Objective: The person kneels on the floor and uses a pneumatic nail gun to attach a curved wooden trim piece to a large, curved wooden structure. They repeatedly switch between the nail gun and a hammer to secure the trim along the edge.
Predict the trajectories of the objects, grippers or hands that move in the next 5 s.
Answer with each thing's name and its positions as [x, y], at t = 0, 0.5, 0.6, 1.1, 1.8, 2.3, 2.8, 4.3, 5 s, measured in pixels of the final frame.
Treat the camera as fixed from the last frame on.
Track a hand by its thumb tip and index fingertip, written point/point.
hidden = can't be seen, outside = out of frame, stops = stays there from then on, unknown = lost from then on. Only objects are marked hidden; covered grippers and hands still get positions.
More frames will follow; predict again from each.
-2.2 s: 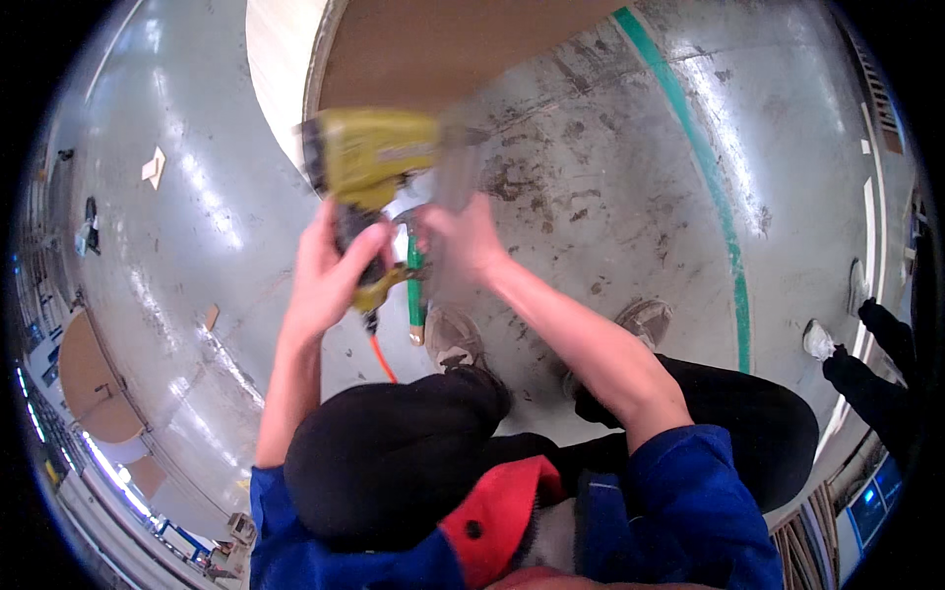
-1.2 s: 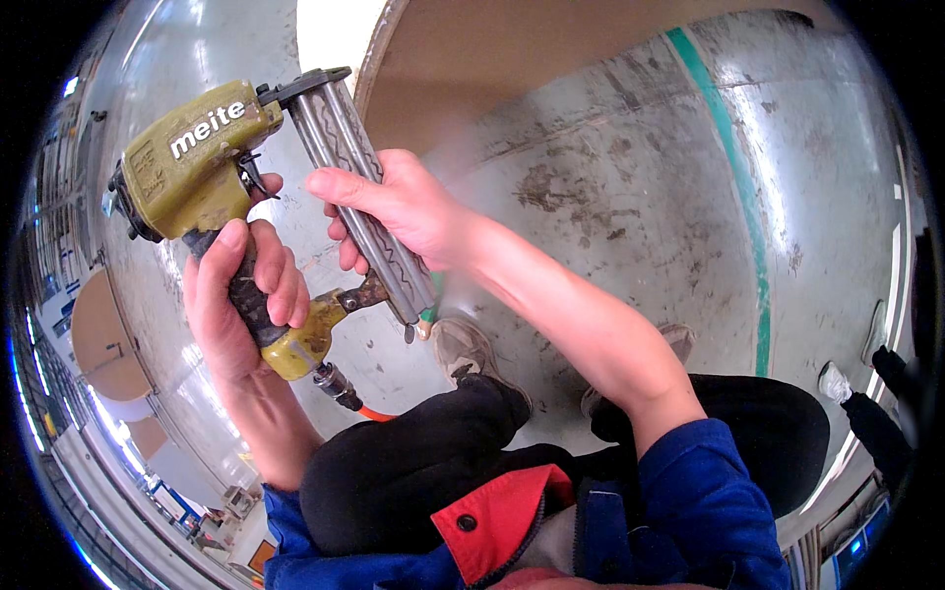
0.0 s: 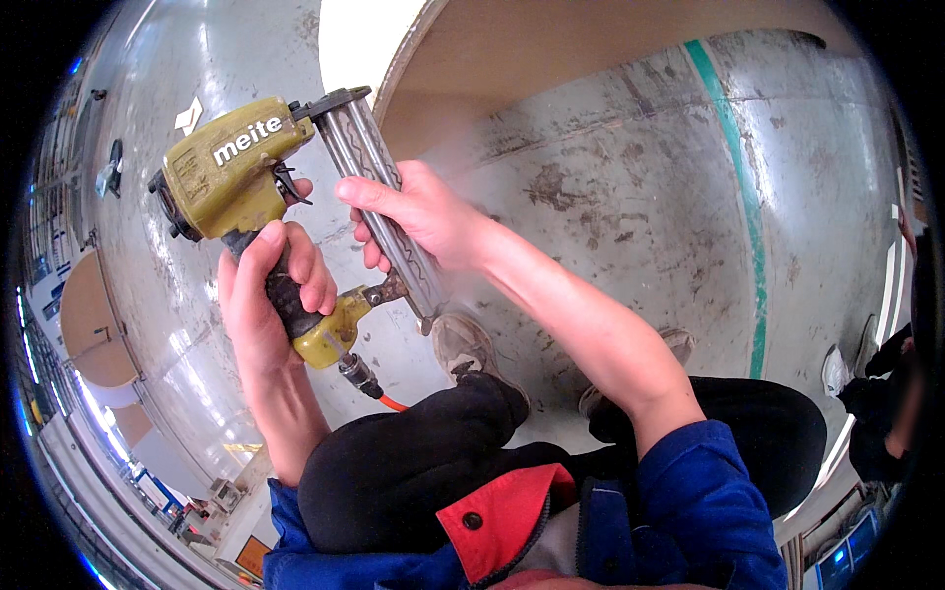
yellow-green pneumatic nail gun: [263, 192] [267, 188] [267, 187] [261, 180] [268, 190] [257, 208] [276, 195] [417, 236] [327, 186]
left hand: [270, 223]/[302, 187] [275, 216]/[308, 188] [276, 215]/[309, 186] [273, 212]/[306, 181] [276, 217]/[307, 187] [272, 230]/[301, 198] [283, 221]/[313, 198] [434, 295]/[399, 256] [422, 397]/[403, 388]
right hand: [344, 183]/[355, 216] [347, 181]/[353, 210] [348, 180]/[353, 210] [347, 177]/[356, 208] [347, 183]/[355, 211] [337, 195]/[346, 219] [348, 190]/[357, 216] [405, 232]/[410, 237] [319, 220]/[331, 189]

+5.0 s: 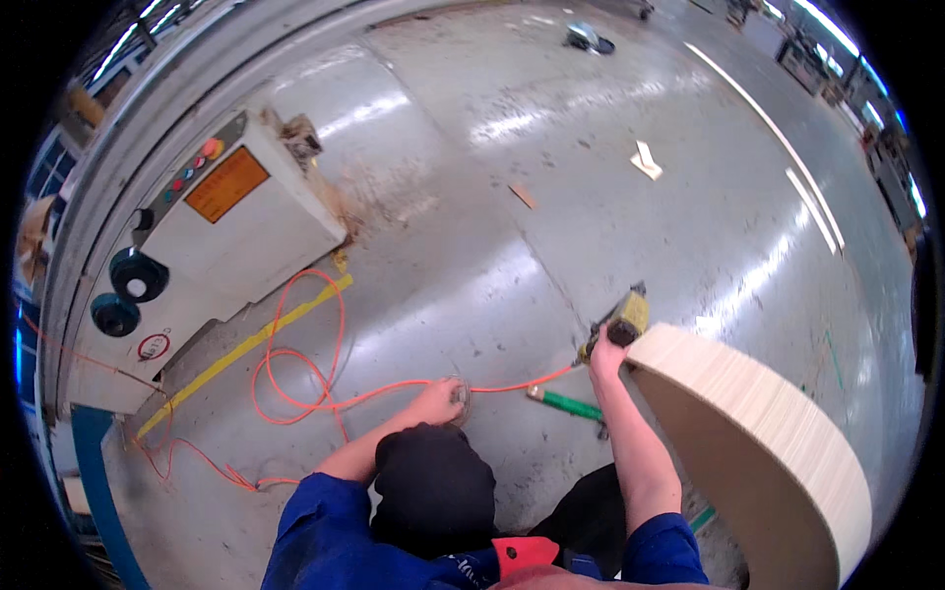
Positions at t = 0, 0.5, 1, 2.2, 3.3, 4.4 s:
yellow-green pneumatic nail gun: [620, 324] [592, 336] [592, 336] [595, 334] [570, 341] [570, 355]
left hand: [458, 400]/[457, 381] [306, 63]/[307, 47] [215, 26]/[208, 21] [231, 2]/[230, 3] outside [555, 348]/[557, 353]
right hand: [600, 321]/[613, 323] [581, 332]/[600, 334] [571, 340]/[583, 339] [575, 338]/[585, 341] [541, 346]/[550, 349] [539, 355]/[567, 359]

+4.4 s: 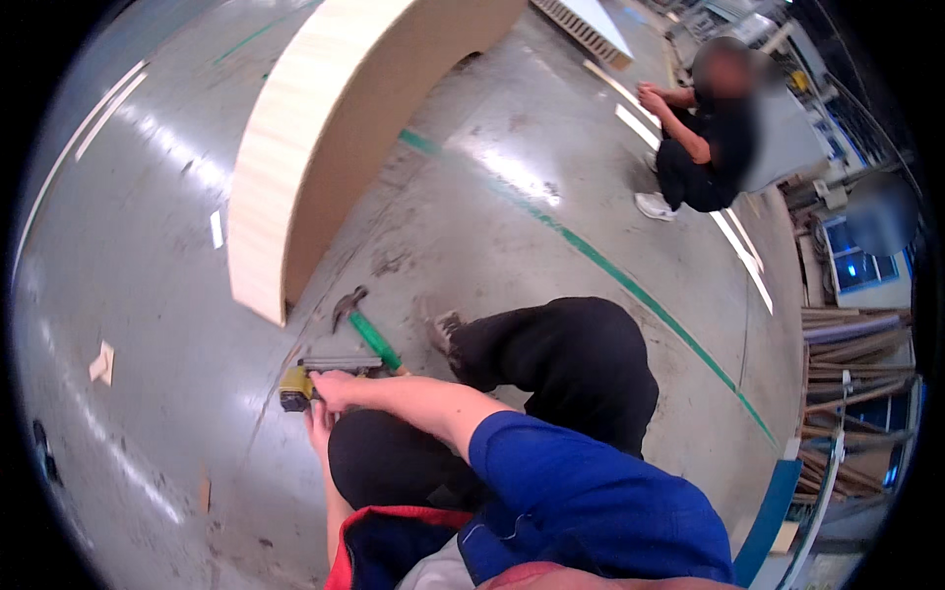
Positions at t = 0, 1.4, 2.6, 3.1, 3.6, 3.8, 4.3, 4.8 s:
yellow-green pneumatic nail gun: [307, 382] [439, 242] [412, 237] [399, 235] [415, 294] [419, 297] [467, 244] [463, 248]
gray strip of nails: hidden hidden hidden hidden [299, 396] [393, 274] [419, 265] [423, 281]
left hand: [311, 404]/[313, 395] [224, 408]/[211, 400] [224, 266]/[220, 260] [212, 357]/[204, 354] [278, 392]/[275, 391] [376, 284]/[371, 285] [415, 275]/[410, 264] [414, 305]/[413, 278]
right hand: [325, 411]/[311, 379] [425, 242]/[428, 246] [404, 238]/[407, 243] [392, 238]/[398, 233] [406, 288]/[408, 296] [412, 287]/[410, 296] [462, 238]/[454, 243] [459, 240]/[450, 246]

